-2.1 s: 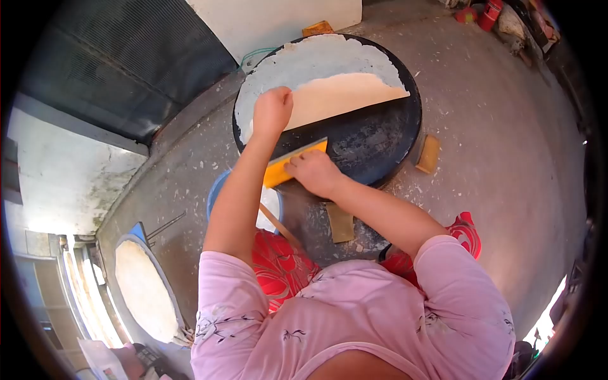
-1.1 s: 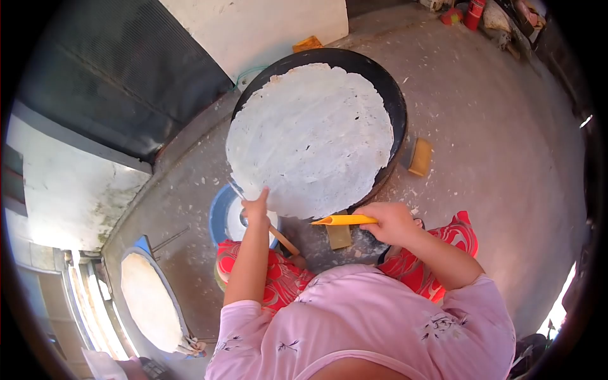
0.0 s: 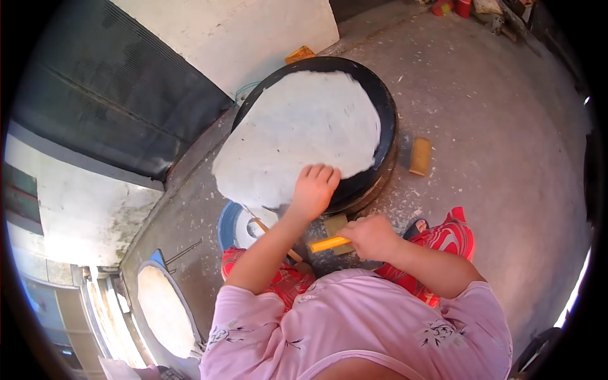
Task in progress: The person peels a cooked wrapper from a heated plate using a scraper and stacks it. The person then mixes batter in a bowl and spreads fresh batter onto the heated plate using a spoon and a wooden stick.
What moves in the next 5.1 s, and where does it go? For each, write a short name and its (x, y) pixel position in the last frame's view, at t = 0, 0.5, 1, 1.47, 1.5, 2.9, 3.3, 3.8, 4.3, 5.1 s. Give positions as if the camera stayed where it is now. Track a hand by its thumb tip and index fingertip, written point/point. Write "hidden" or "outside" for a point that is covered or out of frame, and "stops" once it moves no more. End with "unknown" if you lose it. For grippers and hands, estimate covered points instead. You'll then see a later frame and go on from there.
large thin round wrapper: (299, 136) (300, 154) (296, 154) (268, 174) (265, 178) (168, 315) (168, 311) stops
yellow scraper: (331, 243) (334, 244) (355, 208) (336, 250) (331, 247) (211, 231) (256, 212) (291, 204) (294, 206) (300, 199)
left hand: (332, 183)/(337, 172) (301, 231)/(301, 212) (281, 221)/(279, 211) (178, 190)/(175, 186) (171, 192)/(168, 188) (178, 328)/(180, 327) (175, 295)/(171, 293) unknown
right hand: (353, 244)/(344, 235) (352, 248)/(349, 241) (382, 201)/(371, 191) (344, 213)/(346, 184) (341, 211)/(342, 186) (186, 204)/(180, 194) (234, 180)/(233, 170) (274, 177)/(276, 171) (279, 183)/(282, 177) (294, 183)/(297, 181)

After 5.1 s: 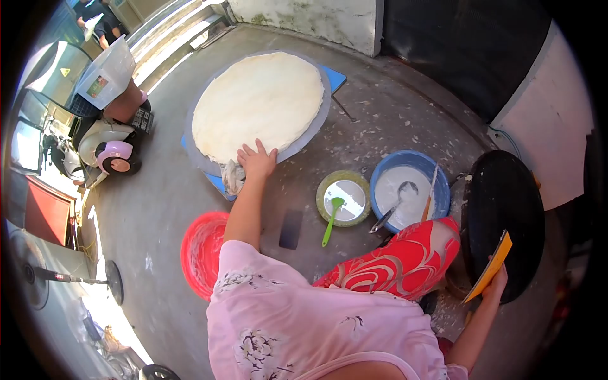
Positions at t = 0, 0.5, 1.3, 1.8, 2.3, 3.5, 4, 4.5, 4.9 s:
yellow scraper: (489, 266) (492, 258) (307, 112) (279, 127) stops
long wooden spreading stick: (429, 199) (429, 199) (429, 199) (421, 206) (509, 223) (503, 213) (516, 289) (448, 199) (379, 208)
green spatula: (332, 219) (332, 219) (332, 219) (332, 219) (332, 219) (332, 219) (332, 219) (336, 210) (335, 208)
right hand: (503, 260)/(499, 257) (507, 258)/(494, 257) (463, 200)/(462, 194) (405, 235)/(401, 234) (492, 256)/(503, 245) (492, 257)/(502, 238) (493, 298)/(505, 292) (472, 240)/(471, 222) (395, 223)/(395, 220)

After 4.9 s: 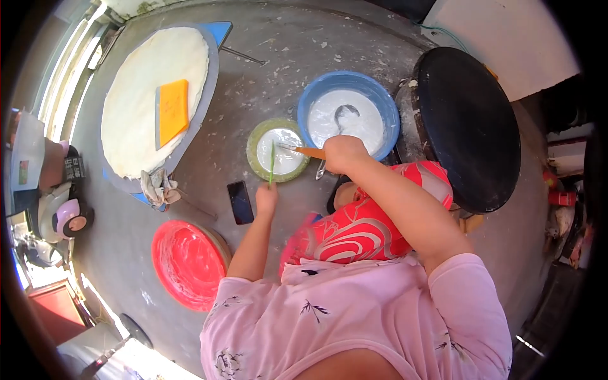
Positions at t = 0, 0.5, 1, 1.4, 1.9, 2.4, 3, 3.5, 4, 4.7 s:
long wooden spreading stick: (312, 152) (311, 151) (313, 147) (303, 149) (311, 149) (310, 150) (313, 151) (313, 150) (342, 130) (406, 96)
green spatula: (273, 163) (269, 153) (271, 155) (272, 161) (274, 157) (278, 159) (273, 154) (287, 155) (276, 173) (276, 173)
left hand: (270, 186)/(270, 188) (270, 171)/(270, 175) (270, 175)/(268, 177) (266, 183)/(264, 186) (273, 177)/(276, 181) (276, 181)/(279, 185) (271, 178)/(274, 182) (280, 181)/(283, 186) (284, 183)/(272, 180) (319, 195)/(309, 185)
right hand: (337, 164)/(336, 159) (341, 158)/(333, 153) (340, 153)/(339, 151) (336, 157)/(329, 153) (337, 161)/(337, 160) (338, 165)/(337, 170) (339, 164)/(338, 166) (340, 163)/(338, 160) (373, 137)/(368, 136) (461, 152)/(451, 138)

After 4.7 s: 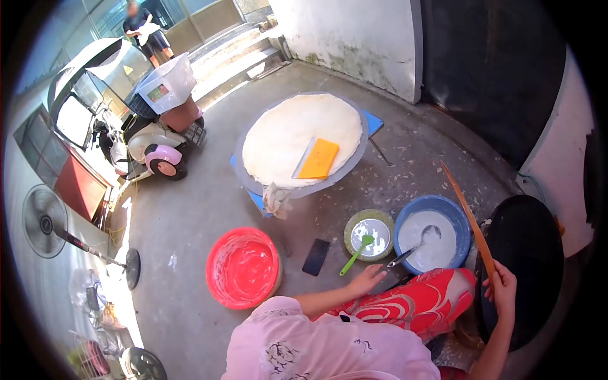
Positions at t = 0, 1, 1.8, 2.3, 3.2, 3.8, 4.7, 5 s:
long wooden spreading stick: (472, 222) hidden (493, 262) (492, 262) (489, 263) (488, 265) (493, 275) (495, 276)
left hand: (384, 273)/(381, 265) (411, 288)/(412, 274) (412, 288)/(412, 275) (412, 288)/(412, 275) (412, 289)/(411, 275) (413, 290)/(413, 276) (417, 252)/(414, 259) (415, 247)/(417, 254)

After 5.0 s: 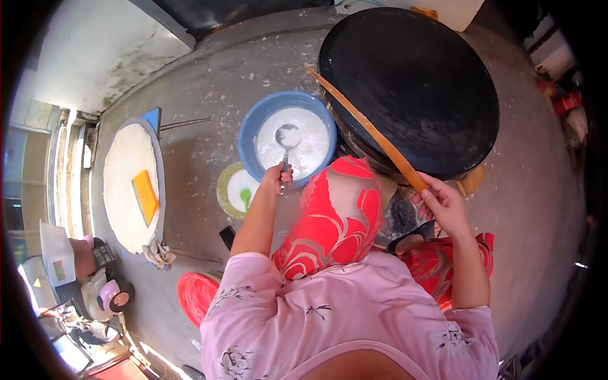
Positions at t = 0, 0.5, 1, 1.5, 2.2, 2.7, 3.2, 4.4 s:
long wooden spreading stick: (371, 128) (368, 129) (365, 130) (363, 133) (353, 131) (356, 130) (363, 126) hidden
green spatula: (246, 199) (246, 199) (246, 199) (246, 199) (237, 201) (288, 151) (312, 154) (301, 112)
metal ladle: (286, 155) (273, 145) (284, 142) (283, 166) (276, 167) stops
left hand: (281, 164)/(289, 168) (268, 173)/(266, 175) (278, 177)/(278, 180) (278, 180)/(287, 186) (246, 223)/(244, 222) (272, 177)/(270, 176) (301, 173)/(297, 173) (295, 136)/(294, 135)
right hand: (424, 193)/(419, 174) (421, 192)/(417, 173) (419, 191)/(415, 172) (416, 190)/(412, 171) (409, 187)/(405, 170) (411, 185)/(406, 167) (416, 186)/(412, 168) unknown

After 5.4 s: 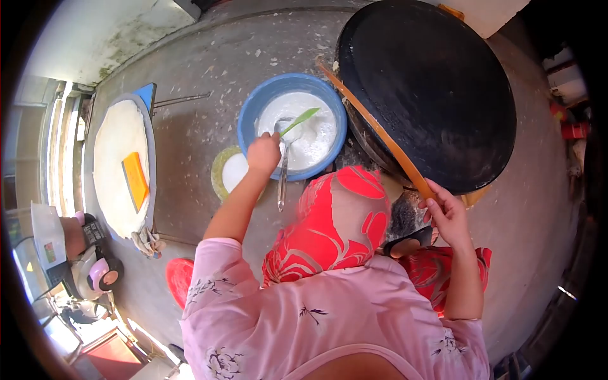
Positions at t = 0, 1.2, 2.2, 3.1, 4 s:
long wooden spreading stick: (380, 130) (376, 124) (381, 131) (370, 127) (364, 129)
green spatula: (296, 122) (258, 137) (302, 130) (293, 166) (277, 152)
left hand: (274, 143)/(273, 141) (246, 151)/(244, 152) (292, 151)/(294, 156) (272, 178)/(271, 178) (249, 151)/(252, 151)
right hand: (429, 202)/(427, 180) (431, 200)/(427, 177) (432, 205)/(430, 181) (421, 193)/(419, 174) (418, 194)/(416, 174)

